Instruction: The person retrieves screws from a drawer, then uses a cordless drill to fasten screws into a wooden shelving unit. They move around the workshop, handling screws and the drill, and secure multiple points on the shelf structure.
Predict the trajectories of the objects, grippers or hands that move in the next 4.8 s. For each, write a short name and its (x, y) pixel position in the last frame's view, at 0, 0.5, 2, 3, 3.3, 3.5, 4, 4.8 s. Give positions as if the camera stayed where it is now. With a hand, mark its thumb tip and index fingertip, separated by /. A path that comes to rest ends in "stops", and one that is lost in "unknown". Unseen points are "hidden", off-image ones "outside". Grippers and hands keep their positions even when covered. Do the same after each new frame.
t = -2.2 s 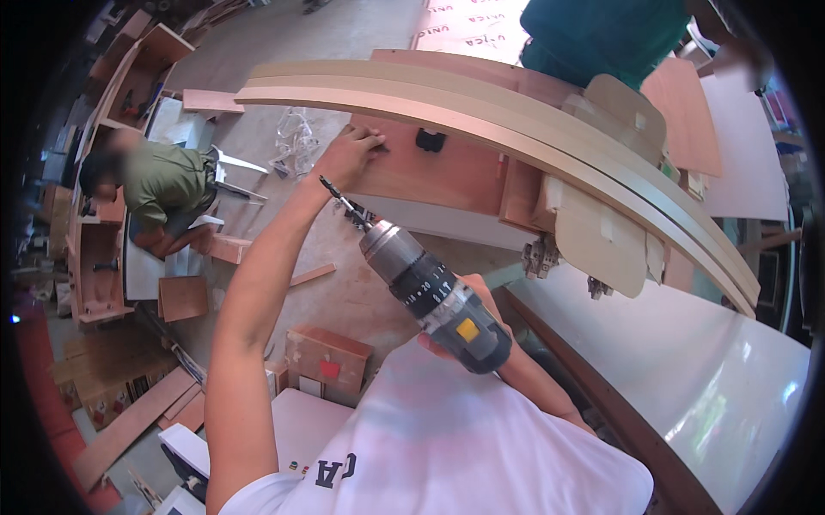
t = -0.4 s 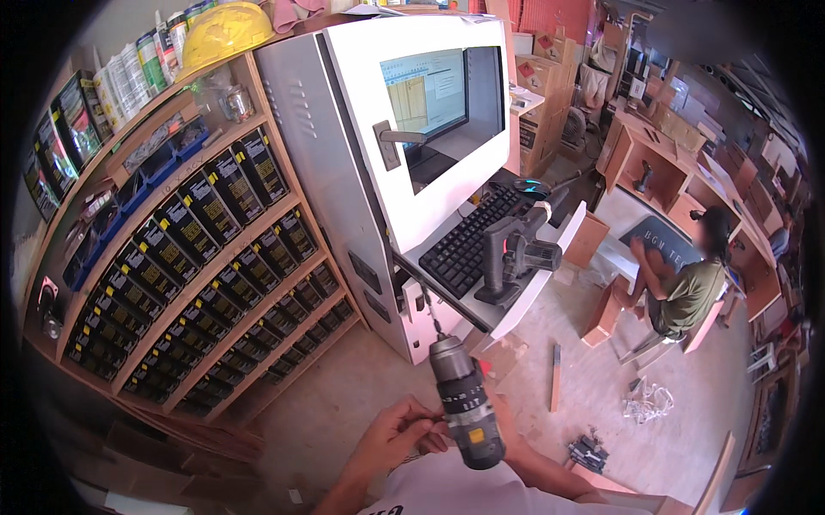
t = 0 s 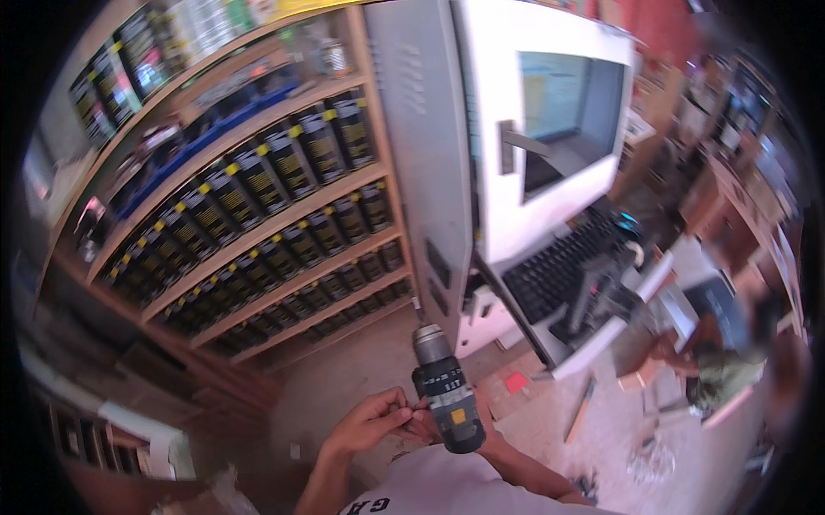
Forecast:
grey cordless drill: (446, 393) (418, 332) (386, 229) (355, 152) (356, 151) (364, 149) (374, 152) (369, 54)
black screw: hidden (396, 372) hidden (260, 90) (284, 97) (294, 94) (295, 88) (340, 17)
left hand: (405, 409)/(406, 414) (380, 361)/(391, 363) (261, 158)/(269, 164) (256, 89)/(272, 86) (268, 80)/(284, 81) (275, 81)/(290, 81) (277, 80)/(291, 78) (326, 17)/(341, 13)
right hand: (416, 424)/(426, 393) (400, 365)/(405, 353) (365, 256)/(375, 242) (326, 187)/(342, 166) (330, 187)/(345, 160) (336, 186)/(347, 161) (347, 187)/(357, 160) (354, 75)/(361, 60)

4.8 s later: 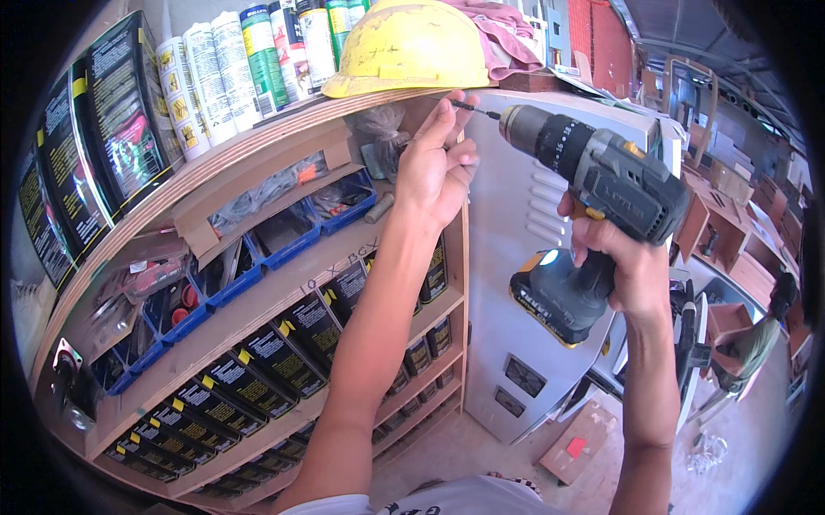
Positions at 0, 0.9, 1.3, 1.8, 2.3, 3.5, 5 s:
grey cordless drill: (599, 200) (585, 160) (587, 155) (595, 139) (596, 131) (587, 127) (446, 351)
black screw: (462, 104) (448, 91) (449, 90) (446, 87) (448, 85) (443, 86) hidden
left hand: (442, 101)/(460, 98) (435, 88)/(445, 83) (437, 88)/(446, 83) (436, 85)/(442, 82) (434, 82)/(442, 82) (422, 89)/(429, 88) (411, 367)/(422, 344)
right hand: (579, 229)/(573, 201) (563, 178)/(555, 169) (567, 173)/(557, 164) (583, 153)/(567, 145) (585, 145)/(568, 136) (574, 142)/(557, 133) (445, 381)/(465, 293)

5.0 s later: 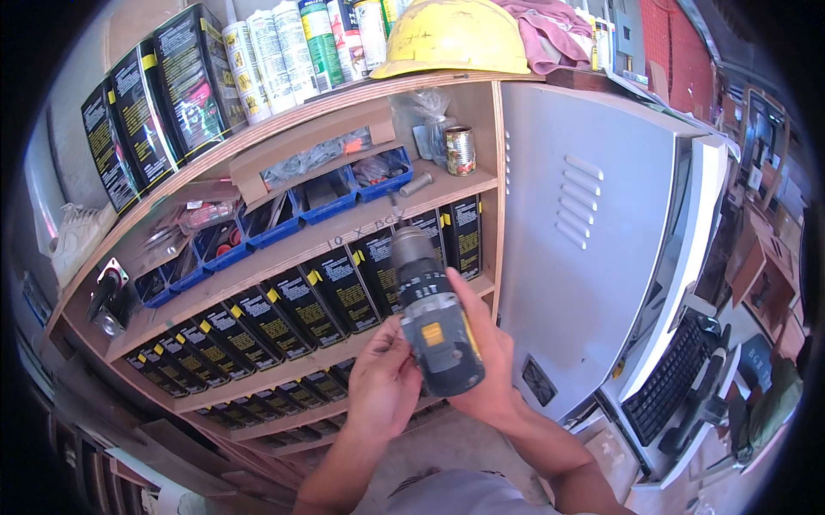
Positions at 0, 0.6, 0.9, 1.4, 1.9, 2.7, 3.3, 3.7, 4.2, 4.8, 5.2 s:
grey cordless drill: (432, 319) (427, 328) (509, 317) (493, 311) (481, 297) (484, 185) (538, 159) (472, 127) (474, 120) (476, 124) (491, 198)
black screw: hidden hidden (359, 198) (357, 191) (361, 174) (378, 100) (368, 85) (371, 90) (369, 92) (367, 92) hidden
left hand: (403, 330)/(420, 312) (402, 337)/(410, 332) (310, 204)/(330, 201) (326, 183)/(349, 179) (334, 163)/(356, 161) (360, 99)/(382, 93) (355, 91)/(384, 89) (353, 92)/(372, 88) (356, 96)/(373, 90) (356, 97)/(374, 98) (342, 137)/(376, 148)
right hand: (429, 350)/(458, 268) (430, 357)/(445, 270) (480, 369)/(500, 273) (469, 354)/(489, 262) (450, 336)/(473, 256) (458, 236)/(460, 197) (475, 119)/(491, 117) (442, 166)/(448, 140) (453, 171)/(454, 147) (462, 169)/(456, 146) (478, 255)/(482, 192)

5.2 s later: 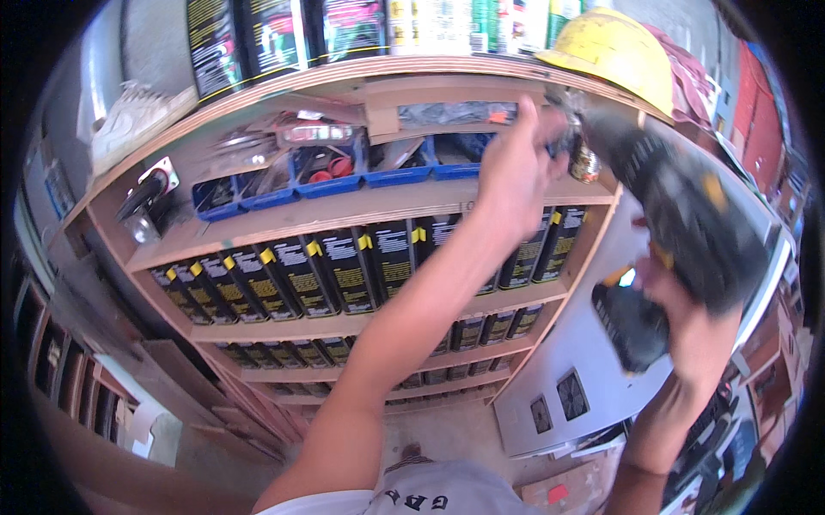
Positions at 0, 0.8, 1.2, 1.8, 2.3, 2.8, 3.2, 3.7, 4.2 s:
grey cordless drill: (670, 225) (387, 438) (334, 432) (307, 431) (309, 445) stops
blister pack with round metal part: hidden (242, 139) (242, 139) (242, 139) (225, 145) (219, 153) (226, 154) (191, 161) (356, 159)
left hand: (517, 105)/(543, 130) (333, 408)/(369, 404) (312, 415)/(325, 415) (285, 423)/(299, 419) (303, 431)/(309, 429) (306, 432)/(313, 430) unknown
right hand: (648, 269)/(660, 217) (399, 449)/(366, 410) (366, 454)/(328, 406) (303, 331)/(281, 312) (233, 155)/(232, 142) (227, 160)/(209, 157) (220, 167)/(208, 161) (217, 157)/(193, 151) (381, 186)/(414, 139)

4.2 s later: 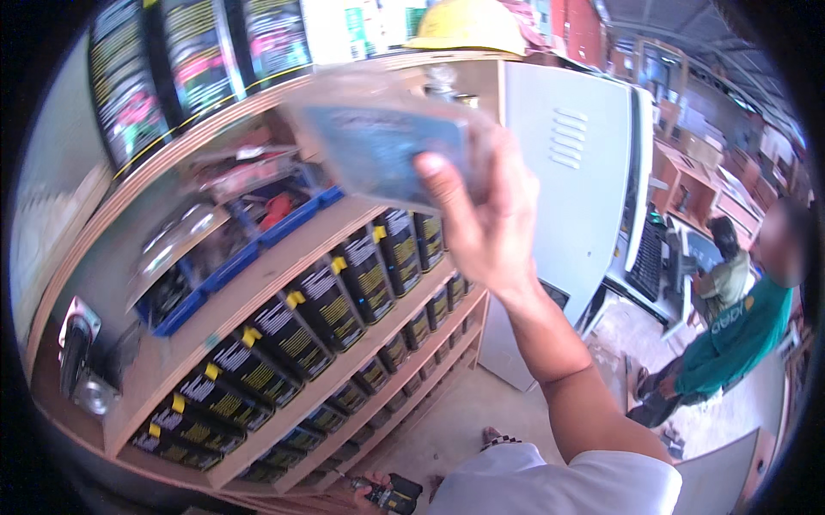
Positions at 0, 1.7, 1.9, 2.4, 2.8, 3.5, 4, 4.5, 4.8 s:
grey cordless drill: (387, 493) (398, 489) (399, 487) (396, 495) (392, 499) (395, 489) (411, 467) (420, 466) (420, 461)
blister pack with round metal part: (387, 144) (477, 95) stops
long yellow and white blister pack: (174, 238) (174, 238) (174, 238) (174, 238) (166, 242) (364, 164) (496, 82) (489, 80) (484, 86)
left hand: (368, 490)/(371, 483) (378, 481)/(380, 475) (379, 482)/(380, 476) (376, 490)/(378, 484) (374, 495)/(375, 489) (366, 481)/(372, 472) (383, 458)/(390, 455) (391, 459)/(397, 455) (392, 455)/(399, 450)
right hand: (422, 157)/(440, 112) (512, 49)/(517, 42) (451, 52)/(476, 60) (223, 262)/(185, 234) (186, 232)/(168, 227) (380, 198)/(372, 139) (510, 117)/(511, 76) (503, 110)/(504, 69) (469, 116)/(502, 69)

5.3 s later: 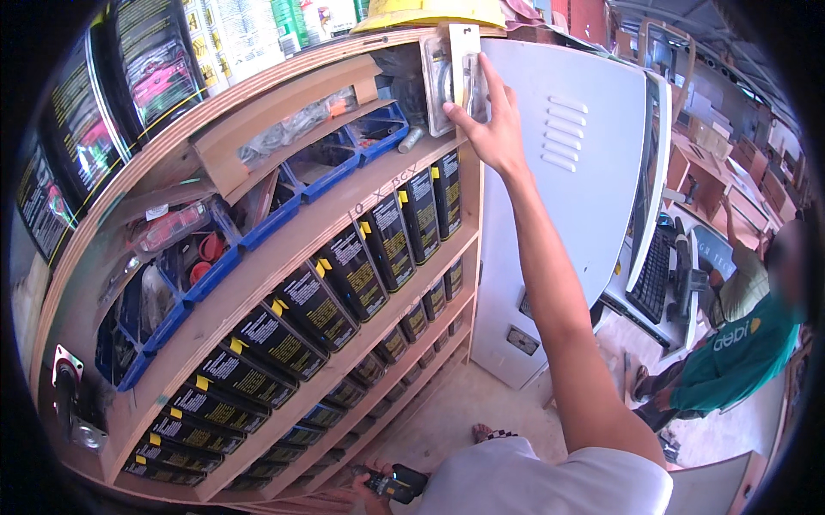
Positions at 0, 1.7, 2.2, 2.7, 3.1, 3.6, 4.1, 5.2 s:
white carded hardware pack: (119, 281) hidden (286, 249) (488, 115) (470, 68) (472, 70) (476, 71) (488, 76)
left hand: (366, 476)/(372, 471) (359, 452)/(365, 448) (356, 476)/(363, 471) (362, 465)/(371, 462) unknown

